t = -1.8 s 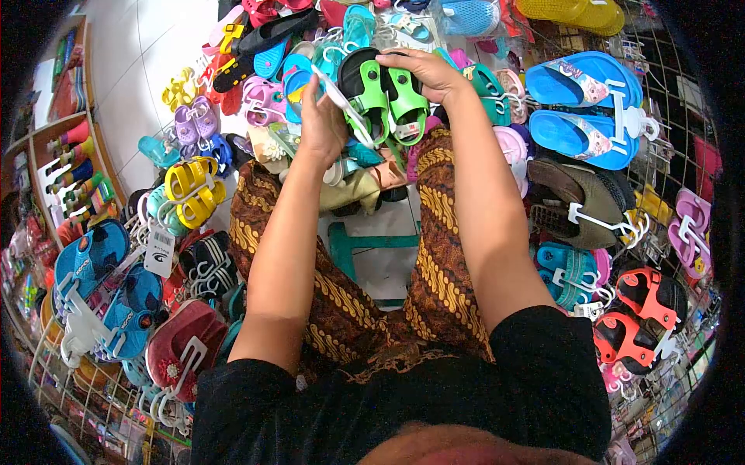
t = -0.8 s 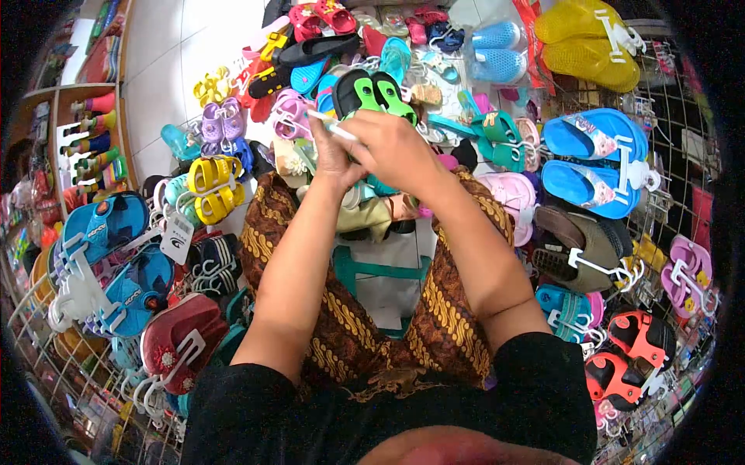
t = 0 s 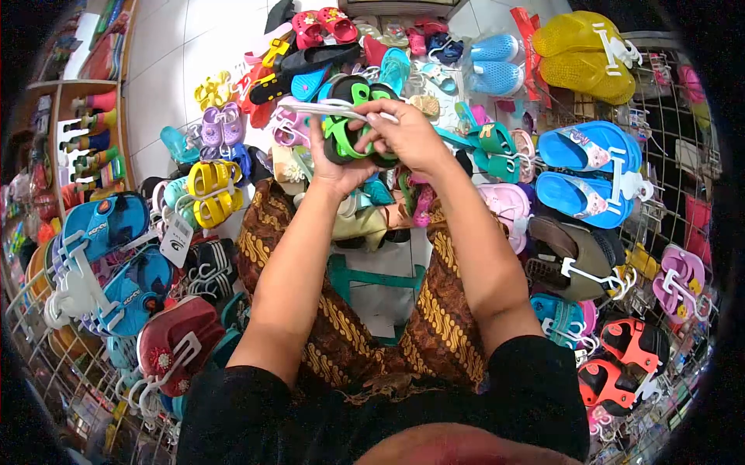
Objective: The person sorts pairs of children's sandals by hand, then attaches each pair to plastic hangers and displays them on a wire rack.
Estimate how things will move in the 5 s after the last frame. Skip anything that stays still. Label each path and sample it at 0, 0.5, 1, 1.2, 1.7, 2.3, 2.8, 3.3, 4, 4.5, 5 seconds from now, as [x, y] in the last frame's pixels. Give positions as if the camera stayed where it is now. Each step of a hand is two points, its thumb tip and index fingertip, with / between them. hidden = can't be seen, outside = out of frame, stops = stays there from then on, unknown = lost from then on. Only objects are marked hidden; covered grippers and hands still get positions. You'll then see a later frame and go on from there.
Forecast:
green and black sandals pair: [355, 116] [359, 118] [350, 119] [349, 118] [343, 111] [339, 115] [328, 113] [322, 117] [381, 128] [385, 123] [376, 127]
white plastic hanger: [335, 110] [330, 134] [339, 114] [339, 119] [330, 101] [325, 91] [331, 80] [341, 94] [423, 131] [423, 133] [395, 166]
left hand: [305, 116]/[357, 119] [327, 114]/[371, 112] [311, 108]/[367, 105] [318, 108]/[363, 108] [306, 102]/[356, 97] [306, 96]/[350, 90] [303, 100]/[346, 95] [294, 98]/[329, 88] [325, 114]/[374, 113] [337, 113]/[382, 115] [340, 114]/[376, 118]
right hand: [367, 114]/[353, 114] [377, 131]/[376, 126] [379, 109]/[371, 117] [376, 124]/[380, 114] [376, 129]/[376, 127] [375, 111]/[374, 116] [367, 113]/[367, 112] [393, 92]/[391, 94] [446, 76]/[430, 79] [449, 78]/[432, 74] [404, 104]/[404, 103]

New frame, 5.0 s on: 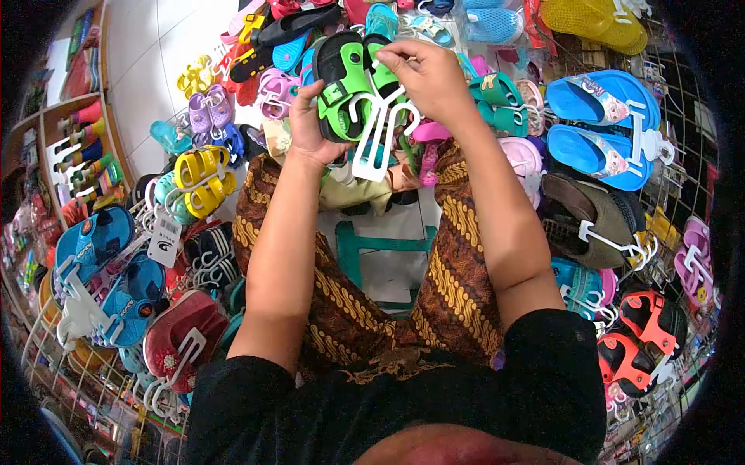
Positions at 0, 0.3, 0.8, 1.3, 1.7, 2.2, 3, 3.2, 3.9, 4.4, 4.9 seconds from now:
green and black sandals pair: [355, 87] [357, 89] [372, 106] [378, 106] [381, 108] [382, 109] [329, 74] [319, 73] [304, 71] [302, 89] [326, 98]
white plastic hanger: [382, 128] [376, 126] [387, 129] [391, 106] [396, 112] [400, 117] [352, 59] [345, 56] [331, 68] [329, 67] [334, 52]
left hand: [312, 80]/[354, 77] [319, 88]/[360, 85] [329, 89]/[371, 93] [334, 86]/[370, 87] [348, 85]/[373, 88] [363, 90]/[363, 82] [305, 68]/[309, 53] [295, 68]/[297, 53] [273, 70]/[276, 57] [274, 80]/[294, 69] [285, 68]/[283, 68]
right hand: [382, 58]/[384, 57] [378, 51]/[384, 50] [385, 49]/[389, 44] [390, 47]/[393, 35] [403, 48]/[402, 40] [411, 60]/[413, 59] [356, 95]/[368, 110] [347, 97]/[363, 106] [345, 117]/[356, 126] [347, 103]/[356, 106] [354, 86]/[355, 95]

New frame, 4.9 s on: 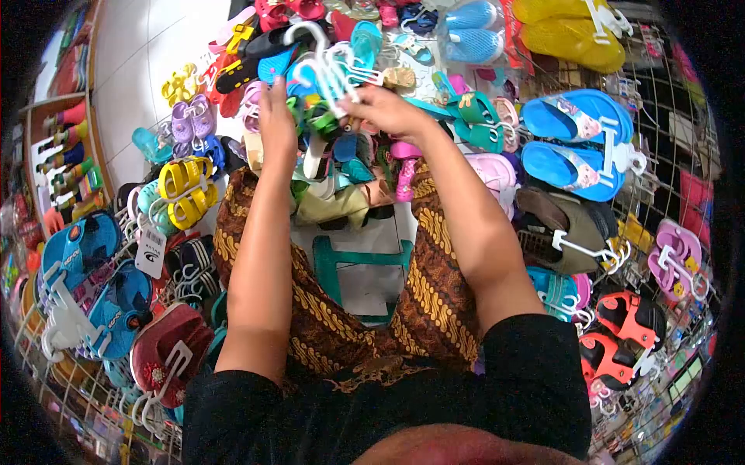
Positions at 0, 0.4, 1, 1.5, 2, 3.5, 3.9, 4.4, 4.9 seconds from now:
green and black sandals pair: [312, 114] [285, 127] [247, 147] stops
white plastic hanger: [324, 70] [300, 119] [291, 115] [291, 116] [292, 117] [291, 118] [303, 125] stops
teal patterned flip-flop: hidden hidden [442, 90] [438, 83] [340, 71] [289, 56] stops
teal flip-flop: [431, 107] hidden hidden hidden hidden [304, 54] [321, 52] stops
turquoise sandal with clear strap: [365, 43] [365, 43] [365, 43] [365, 43] [365, 43] [365, 43] [365, 43] [317, 43] [323, 33]
left hand: [275, 82]/[272, 83] [274, 97]/[297, 97] [275, 95]/[291, 97] [272, 96]/[293, 98] [272, 96]/[292, 96] [268, 100]/[291, 100] [284, 105]/[305, 107] stops
right hand: [341, 104]/[341, 113] [397, 103]/[412, 101] [410, 112]/[412, 102] [409, 75]/[419, 68] [345, 40]/[351, 45] [329, 39]/[342, 40] [396, 44]/[403, 48] [341, 24]/[337, 17] [394, 59]/[406, 55]

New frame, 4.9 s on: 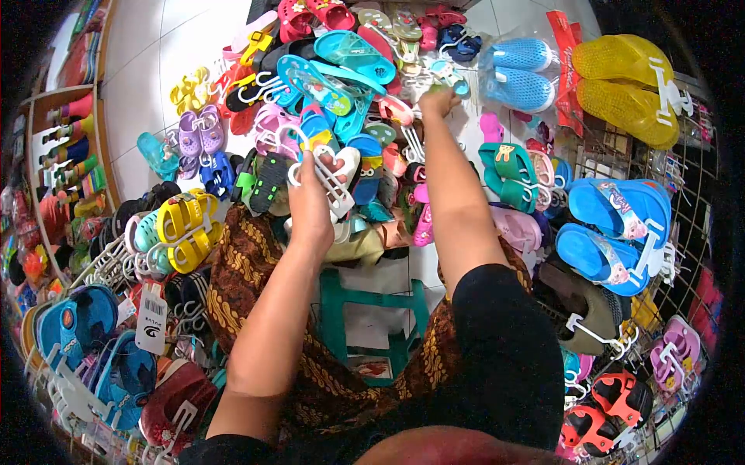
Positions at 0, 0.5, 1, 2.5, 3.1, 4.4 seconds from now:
white plastic hanger: [325, 180] [341, 186] [340, 185] [321, 180] [325, 168] [313, 160]
cream and green bunny sandals pair: hidden hidden [414, 78] [367, 172] [389, 181] [383, 180]
left hand: [305, 153]/[329, 160] [324, 158]/[351, 169] [325, 158]/[348, 166] [308, 147]/[318, 144] [356, 181]/[363, 173] [347, 185]/[373, 170]
right hand: [429, 90]/[442, 87] [405, 66]/[417, 59] [396, 92]/[408, 88] [431, 226]/[391, 138] [411, 150]/[414, 132] [439, 112]/[410, 114]

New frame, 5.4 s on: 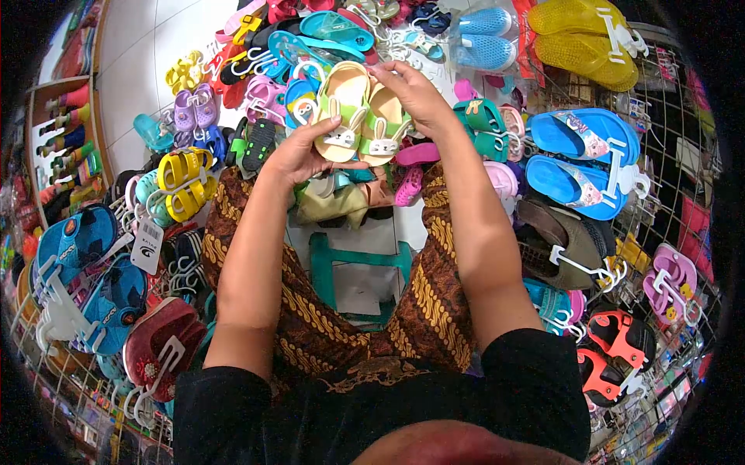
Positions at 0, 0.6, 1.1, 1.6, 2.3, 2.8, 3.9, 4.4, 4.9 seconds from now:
white plastic hanger: [305, 102] [312, 113] [306, 118] [318, 122] [369, 66] [382, 57] [368, 134] [367, 131] [368, 137]
cream and green bunny sandals pair: [361, 115] [368, 116] [325, 76] [285, 82] [371, 128] [363, 128] [331, 102] [345, 109] [351, 115]
left hand: [337, 116]/[353, 114] [316, 95]/[351, 104] [311, 87]/[311, 76] [233, 90]/[294, 65] [318, 108]/[365, 109] [304, 113]/[353, 108] [312, 90]/[347, 91] [322, 96]/[355, 99] [322, 101]/[357, 102]
right hand: [374, 71]/[371, 74] [382, 78]/[383, 75] [360, 79]/[345, 73] [336, 101]/[341, 100] [379, 60]/[365, 74] [442, 45]/[424, 44] [359, 73]/[360, 74] [371, 67]/[369, 68] [363, 84]/[367, 74]

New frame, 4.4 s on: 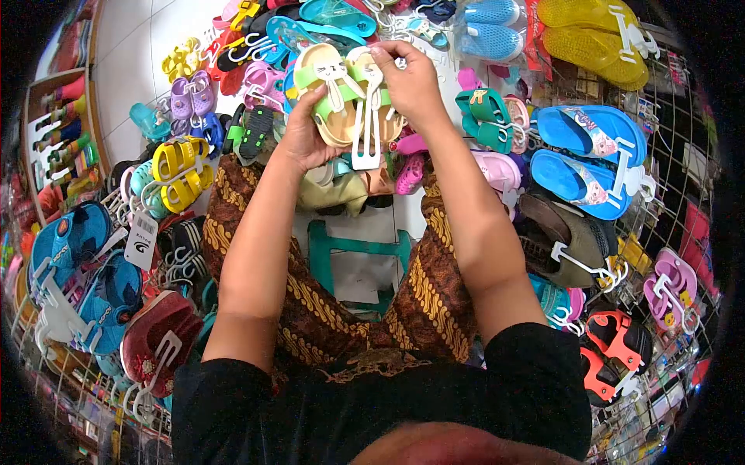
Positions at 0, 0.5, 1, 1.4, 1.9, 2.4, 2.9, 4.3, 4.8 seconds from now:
white plastic hanger: [368, 120] [368, 126] [373, 131] [374, 131] [373, 126] [385, 125] [379, 108] [382, 76] [381, 75]
cream and green bunny sandals pair: [345, 96] [351, 102] [357, 108] [356, 108] [356, 110] [362, 113] [369, 105] [363, 74] [357, 68]
left hand: [321, 83]/[355, 86] [321, 88]/[358, 89] [327, 89]/[364, 94] [325, 92]/[363, 95] [321, 95]/[364, 93] [333, 93]/[375, 98] [339, 87]/[358, 96] [330, 82]/[351, 76] [342, 103]/[343, 82]
right hand: [373, 53]/[370, 54] [365, 70]/[369, 60] [366, 72]/[371, 65] [367, 70]/[370, 67] [373, 66]/[381, 65] [376, 62]/[379, 61] [389, 52]/[397, 54] [425, 34]/[428, 36] [426, 36]/[427, 37]

